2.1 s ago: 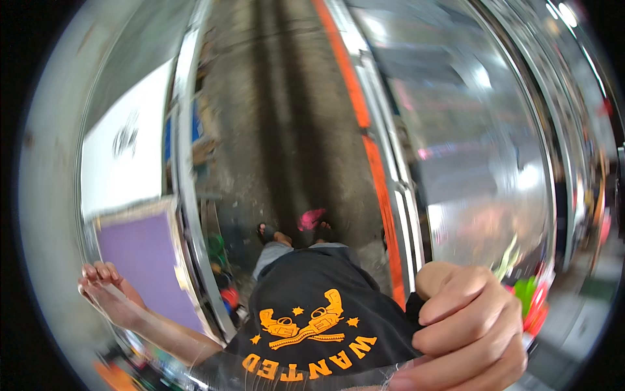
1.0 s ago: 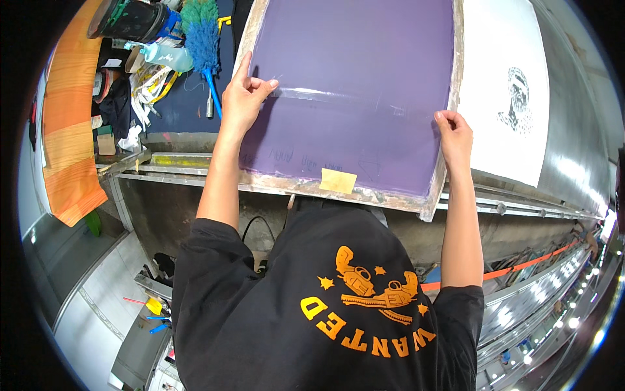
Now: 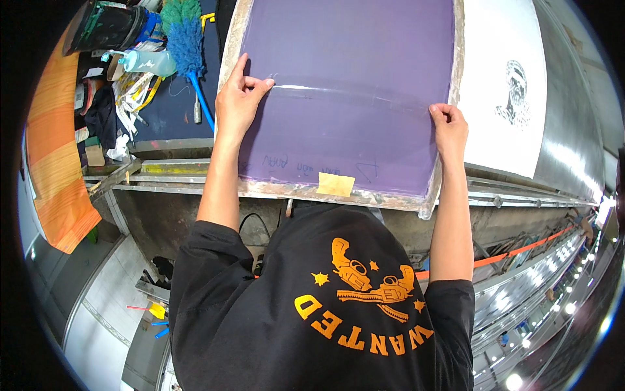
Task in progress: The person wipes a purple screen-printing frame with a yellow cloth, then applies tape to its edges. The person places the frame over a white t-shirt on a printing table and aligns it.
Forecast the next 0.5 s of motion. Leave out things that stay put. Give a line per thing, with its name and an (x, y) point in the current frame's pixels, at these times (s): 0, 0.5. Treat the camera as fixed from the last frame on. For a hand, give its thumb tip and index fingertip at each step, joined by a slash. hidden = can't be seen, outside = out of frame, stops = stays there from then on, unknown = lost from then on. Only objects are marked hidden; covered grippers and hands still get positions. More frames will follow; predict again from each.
right hand: (432, 107)/(435, 110) (430, 108)/(446, 99)

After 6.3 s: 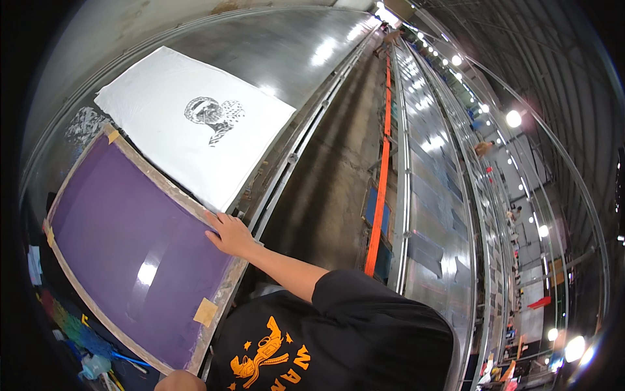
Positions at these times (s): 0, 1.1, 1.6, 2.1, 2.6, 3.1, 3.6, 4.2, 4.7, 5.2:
purple screen-printing frame: (135, 249) (135, 249) (135, 249) (135, 249) (135, 255) (133, 241) (241, 49) (380, 42) (354, 6) outside
strip of clear tape: (146, 274) (146, 274) (146, 274) (146, 274) (151, 273) (151, 235) hidden hidden hidden hidden
right hand: (209, 234)/(208, 212) (208, 234)/(207, 212) (208, 234)/(207, 212) (211, 230)/(210, 208) (213, 217)/(219, 215) (209, 202)/(227, 213) (382, 100)/(359, 112) (434, 81)/(422, 73) (424, 40)/(410, 32) (398, 5)/outside

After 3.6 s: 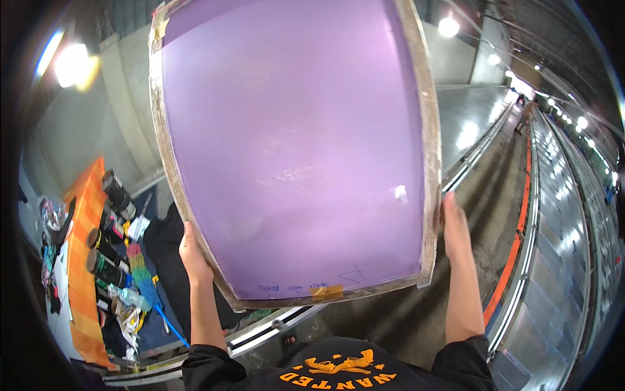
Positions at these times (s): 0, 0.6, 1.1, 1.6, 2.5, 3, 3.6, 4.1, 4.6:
purple screen-printing frame: (298, 147) (451, 121) (427, 83) (396, 74) (345, 187) (352, 192) (351, 193) (349, 193) (346, 192)
left hand: (183, 224)/(203, 219) (400, 22)/(373, 10) (328, 33)/(343, 34) (316, 75)/(331, 76) (305, 196)/(299, 209) (306, 204)/(299, 215) (309, 212)/(303, 220) (310, 210)/(291, 219) (306, 211)/(295, 215)
right hand: (451, 191)/(435, 207) (533, 156)/(522, 148) (515, 103)/(502, 98) (480, 68)/(467, 59) (392, 173)/(396, 175) (395, 176)/(396, 176) (395, 182)/(397, 178) (393, 180)/(397, 175) (386, 175)/(390, 168)

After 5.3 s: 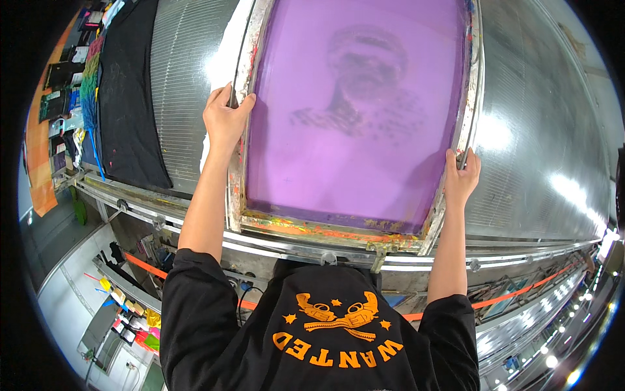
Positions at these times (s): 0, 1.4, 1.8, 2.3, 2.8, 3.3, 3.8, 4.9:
purple screen-printing frame: (355, 106) (355, 108) (359, 96) (360, 90) (360, 86) (360, 97) (355, 111) (349, 114)
left hand: (253, 96)/(233, 84) (251, 98)/(234, 84) (248, 105)/(231, 89) (243, 109)/(225, 95) (242, 110)/(225, 96) (244, 105)/(223, 95) (253, 94)/(227, 91) (250, 100)/(229, 87)
right hand: (450, 152)/(467, 148) (450, 156)/(468, 152) (452, 159)/(471, 156) (453, 163)/(470, 157) (454, 164)/(470, 157) (453, 161)/(470, 157) (451, 153)/(470, 152) (456, 158)/(473, 155)

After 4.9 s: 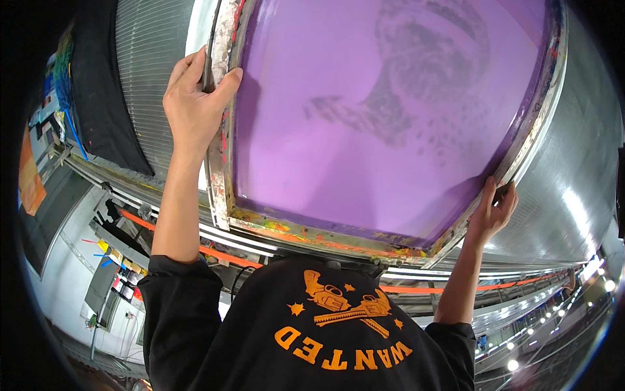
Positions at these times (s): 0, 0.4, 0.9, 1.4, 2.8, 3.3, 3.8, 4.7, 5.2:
purple screen-printing frame: (383, 103) (383, 102) (385, 102) (385, 102) (376, 107) (375, 107) (381, 110) (378, 115) (378, 105)
left hand: (238, 69)/(209, 49) (236, 71)/(210, 48) (237, 69)/(208, 43) (241, 64)/(213, 38) (240, 68)/(218, 40) (242, 68)/(222, 43) (351, 189)/(355, 127) (362, 188)/(356, 124) (374, 201)/(382, 136)
right hand: (493, 179)/(510, 179) (490, 179)/(510, 180) (493, 173)/(511, 173) (491, 167)/(508, 166) (492, 175)/(506, 171) (491, 176)/(506, 171) (494, 173)/(513, 171) stops

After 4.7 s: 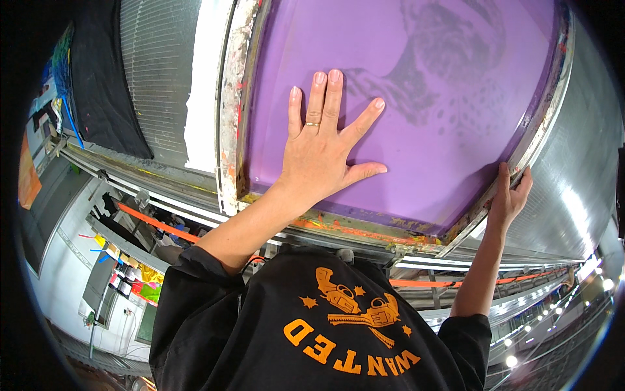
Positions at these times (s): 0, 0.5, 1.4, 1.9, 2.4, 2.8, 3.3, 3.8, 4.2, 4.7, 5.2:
purple screen-printing frame: (396, 98) (397, 87) (400, 86) (405, 85) (394, 83) (396, 82) (397, 79) (400, 80) (433, 86) (426, 86) (426, 86)
left hand: (383, 170)/(379, 103) (395, 184)/(406, 116) (415, 176)/(423, 107) (448, 160)/(467, 92) unknown

